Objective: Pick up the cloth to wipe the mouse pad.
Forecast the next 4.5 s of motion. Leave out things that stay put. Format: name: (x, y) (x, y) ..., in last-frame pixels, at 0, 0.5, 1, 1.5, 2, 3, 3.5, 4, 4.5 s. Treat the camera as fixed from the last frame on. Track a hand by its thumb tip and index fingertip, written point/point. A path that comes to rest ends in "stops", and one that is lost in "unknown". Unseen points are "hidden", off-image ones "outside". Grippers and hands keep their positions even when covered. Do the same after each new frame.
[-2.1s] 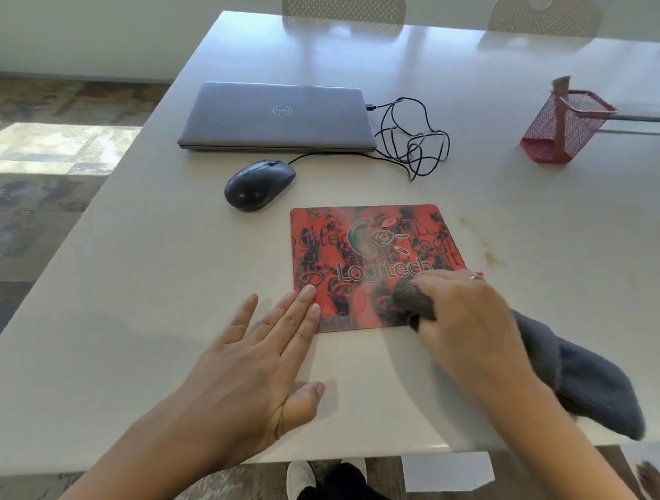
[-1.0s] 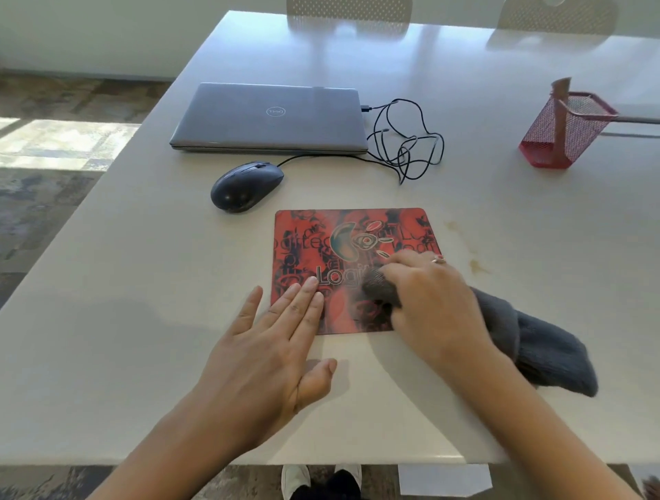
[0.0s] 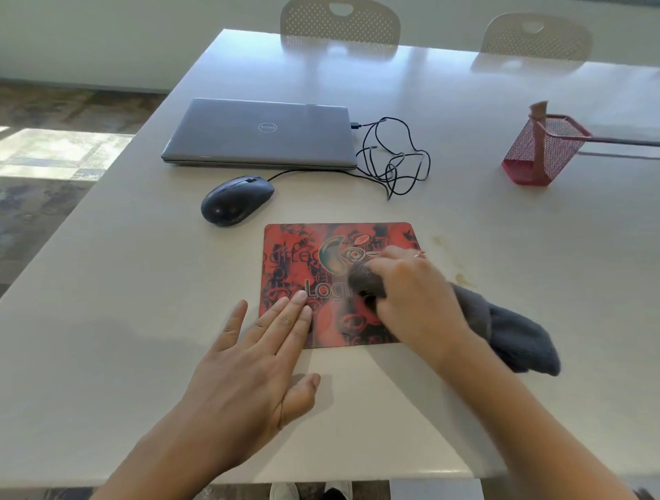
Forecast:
dark gray cloth: (472, 312) (457, 276) (449, 272) (440, 250) (475, 263) (532, 335) (544, 345) stops
left hand: (309, 375)/(292, 327) (325, 351)/(298, 314) (335, 370)/(318, 283) (340, 371)/(320, 284) (341, 374)/(319, 286) (341, 376)/(320, 285) (338, 374)/(320, 285) stops
right hand: (386, 291)/(372, 276) (371, 263)/(357, 250) (356, 249)/(357, 231) (363, 231)/(363, 217) (398, 234)/(399, 219) (420, 297)/(405, 283) (431, 304)/(419, 289) (422, 318)/(409, 305) (429, 314)/(413, 302)

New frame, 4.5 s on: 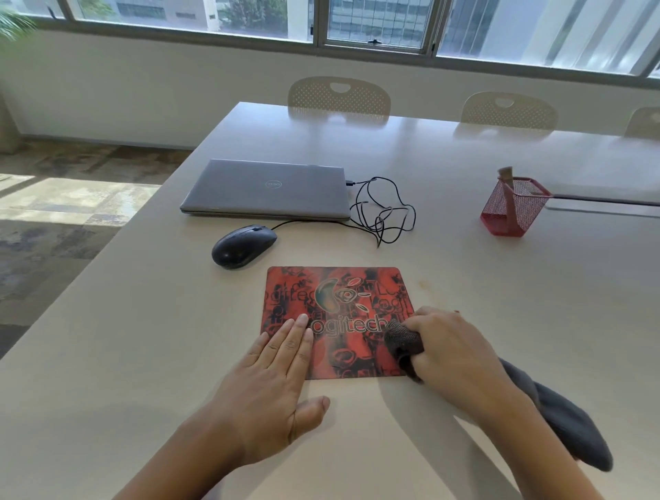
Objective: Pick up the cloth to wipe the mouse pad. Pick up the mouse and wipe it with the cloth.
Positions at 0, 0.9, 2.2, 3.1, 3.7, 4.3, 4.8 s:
dark gray cloth: (519, 381) (384, 325) (287, 254) (306, 264) (308, 254) (317, 260) (303, 246)
black wired mouse: (244, 245) (244, 240) (270, 189) (277, 196) (287, 194) (291, 194) (285, 192)
left hand: (325, 399)/(311, 322) (256, 254)/(224, 239) (291, 230)/(267, 176) (308, 231)/(289, 185) (311, 224)/(296, 190) (313, 226)/(296, 188) (311, 232)/(293, 198)
right hand: (413, 350)/(399, 339) (386, 334)/(370, 326) (287, 249)/(269, 217) (312, 246)/(292, 217) (318, 241)/(291, 217) (320, 238)/(299, 212) (316, 231)/(291, 205)

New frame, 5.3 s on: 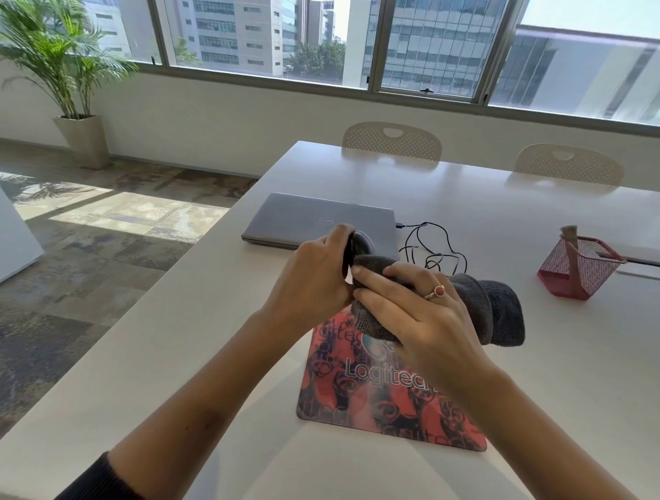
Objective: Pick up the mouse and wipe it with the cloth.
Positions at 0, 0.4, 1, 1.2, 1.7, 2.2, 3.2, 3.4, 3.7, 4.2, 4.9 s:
dark gray cloth: (464, 302) (391, 321) (386, 314) (387, 305) (390, 299) (395, 309) (388, 310) (384, 300) (382, 298) (391, 315) (390, 298)
black wired mouse: (358, 248) (364, 251) (364, 243) (368, 249) (368, 256) (372, 257) (369, 255) (368, 263) (367, 270) (373, 261) (369, 268)
left hand: (362, 273)/(360, 245) (376, 277)/(362, 243) (376, 272)/(366, 222) (382, 275)/(373, 226) (386, 273)/(378, 227) (385, 277)/(378, 231) (377, 282)/(371, 232) (386, 287)/(376, 240) (388, 295)/(380, 245) (379, 287)/(377, 236) (388, 296)/(382, 244)
right hand: (376, 298)/(361, 280) (382, 306)/(374, 283) (385, 297)/(376, 270) (393, 290)/(382, 262) (401, 289)/(389, 257) (404, 294)/(391, 267) (400, 302)/(387, 266) (396, 307)/(385, 262) (395, 309)/(384, 263) (397, 310)/(386, 274) (395, 312)/(387, 269)

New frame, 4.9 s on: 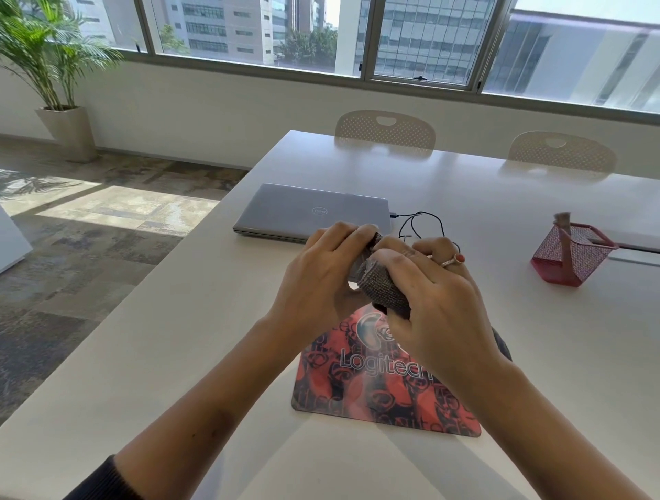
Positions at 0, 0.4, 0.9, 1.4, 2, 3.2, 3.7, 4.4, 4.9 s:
dark gray cloth: (384, 288) (389, 304) (416, 291) (401, 285) (388, 273) (361, 281) (359, 288) (358, 281) (367, 295)
black wired mouse: (363, 258) (366, 249) (357, 248) (353, 248) (350, 239) (346, 224) (345, 225) (347, 227) (344, 236)
left hand: (382, 286)/(375, 233) (377, 275)/(370, 224) (375, 279)/(357, 223) (375, 273)/(358, 238) (348, 239)/(371, 224) (343, 220)/(361, 232) (337, 219)/(357, 226) (341, 227)/(359, 230) (335, 224)/(354, 231)
right hand: (389, 301)/(381, 258) (391, 295)/(383, 259) (418, 293)/(406, 256) (398, 289)/(389, 245) (383, 279)/(373, 238) (373, 270)/(356, 242) (370, 274)/(354, 246) (369, 273)/(355, 241) (379, 285)/(363, 254)

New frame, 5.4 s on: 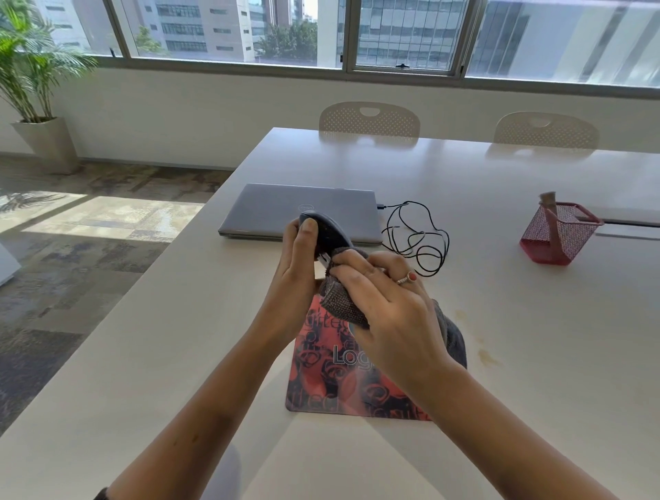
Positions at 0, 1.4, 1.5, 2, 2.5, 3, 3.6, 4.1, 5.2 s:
dark gray cloth: (344, 301) (323, 283) (321, 284) (334, 311) (417, 290) (414, 286) (414, 281) (342, 271) (373, 277)
black wired mouse: (328, 236) (312, 227) (312, 227) (324, 240) (322, 252) (328, 254) (335, 249) (316, 234) (323, 241)
left hand: (311, 224)/(333, 231) (308, 227)/(326, 227) (308, 230)/(324, 231) (304, 229)/(326, 233) (298, 224)/(321, 226) (291, 231)/(318, 231) (319, 249)/(325, 231) (318, 252)/(325, 225) (304, 243)/(317, 224)
right hand: (353, 289)/(338, 259) (340, 276)/(320, 240) (337, 279)/(318, 242) (349, 301)/(331, 270) (413, 295)/(397, 261) (409, 289)/(394, 253) (409, 284)/(395, 249) (352, 273)/(341, 237) (373, 288)/(367, 250)

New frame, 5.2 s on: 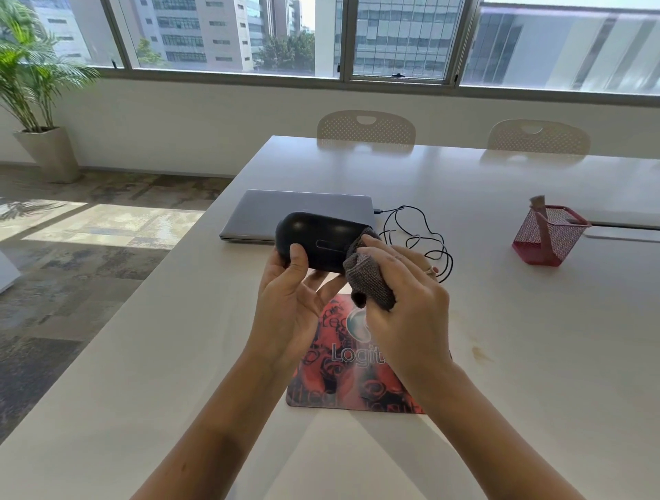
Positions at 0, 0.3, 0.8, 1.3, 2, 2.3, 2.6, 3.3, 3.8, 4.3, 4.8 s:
dark gray cloth: (368, 276) (352, 291) (362, 283) (392, 278) (396, 298) (389, 298) (392, 313) (381, 303) (374, 309) (361, 303) (352, 301)
black wired mouse: (321, 242) (325, 246) (327, 247) (324, 248) (328, 258) (333, 262) (332, 270) (330, 260) (330, 241) (328, 230) (320, 231)
left hand: (303, 244)/(315, 227) (310, 253)/(318, 235) (311, 252)/(320, 235) (307, 250)/(313, 233) (315, 233)/(326, 232) (323, 234)/(333, 240) (322, 242)/(334, 246) (318, 233)/(327, 236) (310, 222)/(314, 220) (305, 228)/(309, 215) (297, 229)/(300, 213)
right hand: (369, 287)/(362, 250) (360, 289)/(345, 259) (365, 293)/(350, 260) (390, 278)/(373, 255) (375, 302)/(374, 301) (373, 298)/(374, 301) (375, 308)/(379, 316) (382, 305)/(370, 299) (375, 323)/(359, 292) (365, 315)/(351, 291) (363, 318)/(342, 294)

